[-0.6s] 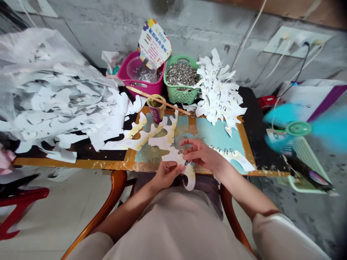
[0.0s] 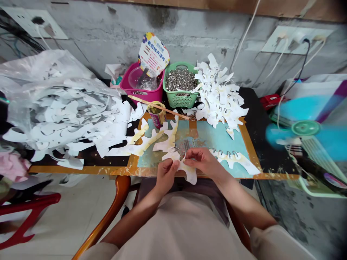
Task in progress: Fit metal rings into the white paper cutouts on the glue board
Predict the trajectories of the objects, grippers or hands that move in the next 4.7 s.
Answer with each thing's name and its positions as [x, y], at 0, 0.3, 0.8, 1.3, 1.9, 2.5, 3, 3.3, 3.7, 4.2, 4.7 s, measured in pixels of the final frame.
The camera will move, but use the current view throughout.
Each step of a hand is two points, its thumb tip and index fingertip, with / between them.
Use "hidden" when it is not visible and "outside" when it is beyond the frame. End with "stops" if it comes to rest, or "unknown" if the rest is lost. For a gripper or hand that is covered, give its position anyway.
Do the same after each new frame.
white notched paper cutout: [180, 162] [181, 158] [180, 156] [180, 157] [180, 157] [180, 156] [179, 156] [179, 156] [180, 163] [195, 170] [196, 170]
small metal ring: [183, 156] [184, 152] [189, 152] [187, 158] [189, 158] [184, 153] [184, 155] [185, 156] [190, 161] hidden hidden
left hand: [176, 161]/[172, 173] [187, 167]/[185, 160] [181, 160]/[178, 156] [183, 161]/[179, 156] [181, 161]/[179, 154] [181, 160]/[178, 153] [181, 160]/[178, 152] [182, 160]/[177, 153] [175, 177]/[166, 162] [192, 165]/[196, 150] [193, 164]/[196, 153]
right hand: [183, 162]/[187, 163] [186, 157]/[184, 156] [191, 152]/[191, 146] [191, 157]/[189, 160] [192, 157]/[190, 158] [187, 151]/[189, 150] [188, 155]/[187, 155] [188, 155]/[185, 157] [194, 162]/[193, 164] [196, 162]/[196, 165] [198, 165]/[197, 166]

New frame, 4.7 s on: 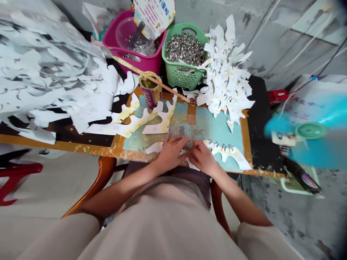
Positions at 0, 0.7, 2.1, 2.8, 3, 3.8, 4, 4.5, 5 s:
left hand: [186, 153]/[191, 142] [186, 153]/[189, 156] [186, 156]/[190, 156] [185, 157]/[191, 157] [185, 153]/[192, 148] [190, 152]/[189, 155] [187, 154]/[189, 157] [187, 154]/[194, 150] [181, 160]/[188, 157]
right hand: [191, 154]/[189, 156] [194, 154]/[191, 155] [201, 154]/[193, 147] [202, 159]/[196, 144] [201, 162]/[197, 145] [199, 163]/[193, 153] [198, 164]/[191, 155] [196, 166]/[188, 158] [195, 167]/[188, 157]

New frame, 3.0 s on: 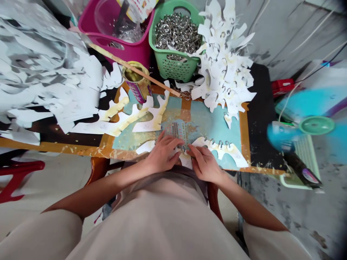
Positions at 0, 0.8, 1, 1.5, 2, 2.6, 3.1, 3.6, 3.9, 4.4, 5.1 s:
white notched paper cutout: [184, 157] [184, 158] [184, 159] [184, 161] [183, 162] [183, 162] [181, 162] [180, 161] [182, 160] [181, 157] [171, 156]
left hand: [178, 152]/[185, 146] [183, 150]/[182, 153] [181, 153]/[183, 155] [180, 153]/[188, 149] [174, 159]/[180, 156] [175, 158]/[180, 155] [175, 158]/[178, 155] [174, 158]/[179, 155] [175, 163]/[182, 158] [175, 166]/[181, 161] [169, 164]/[177, 158]
right hand: [195, 160]/[190, 144] [193, 162]/[187, 151] [192, 163]/[184, 153] [190, 165]/[182, 157] [189, 166]/[181, 156] [188, 164]/[181, 150] [186, 163]/[180, 149] [186, 162]/[179, 149] [189, 164]/[182, 151] [189, 165]/[183, 161] [187, 153]/[194, 135]

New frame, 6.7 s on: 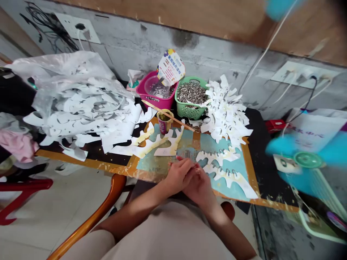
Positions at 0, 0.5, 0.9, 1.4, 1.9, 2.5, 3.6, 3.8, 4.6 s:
white notched paper cutout: [174, 144] [174, 144] [174, 143] [175, 144] [174, 142] [187, 177] [179, 172] stops
small metal ring: hidden hidden hidden hidden hidden [205, 148] [177, 158] [176, 157] [174, 160]
left hand: [196, 168]/[195, 173] [146, 163]/[149, 157] [141, 181]/[149, 170] [171, 156]/[168, 154] [174, 152]/[172, 152] [170, 166]/[166, 163] [169, 163]/[165, 162] stops
right hand: [196, 163]/[182, 161] [166, 163]/[163, 155] [164, 157]/[161, 154] [174, 168]/[174, 168] [189, 130]/[187, 130] [204, 148]/[203, 146] [178, 159]/[177, 158] [178, 157]/[178, 155] [177, 163]/[175, 161]

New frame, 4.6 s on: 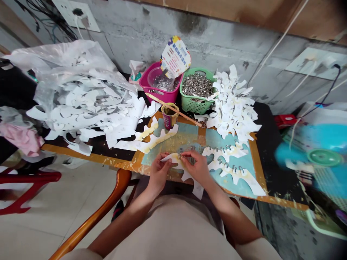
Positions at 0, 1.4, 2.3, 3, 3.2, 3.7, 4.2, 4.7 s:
white notched paper cutout: [183, 167] [195, 173] [218, 154] [250, 177] [234, 157] [219, 162] [218, 155] [246, 167]
small metal ring: [180, 155] [193, 163] [226, 144] [260, 158] [240, 158] [229, 149] [223, 146] [251, 163]
left hand: [173, 159]/[170, 159] [176, 173]/[180, 160] unknown
right hand: [183, 159]/[180, 156] [197, 164]/[196, 166] [234, 149]/[231, 142] [269, 167]/[271, 163] [248, 167]/[248, 161] [234, 158]/[234, 152] [229, 152]/[226, 147] [255, 167]/[252, 167]

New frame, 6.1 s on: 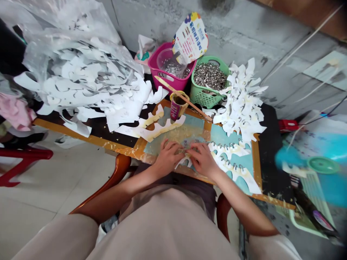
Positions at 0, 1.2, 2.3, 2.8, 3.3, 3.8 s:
left hand: [182, 156]/[185, 158] [178, 157]/[185, 154] [175, 166]/[183, 162] [180, 156]/[179, 147] [190, 157]/[183, 160] [190, 157]/[182, 162]
right hand: [192, 157]/[185, 152] [192, 167]/[189, 150] [195, 157]/[190, 154] [187, 156]/[187, 156] [195, 158]/[197, 155] [197, 161]/[196, 165]

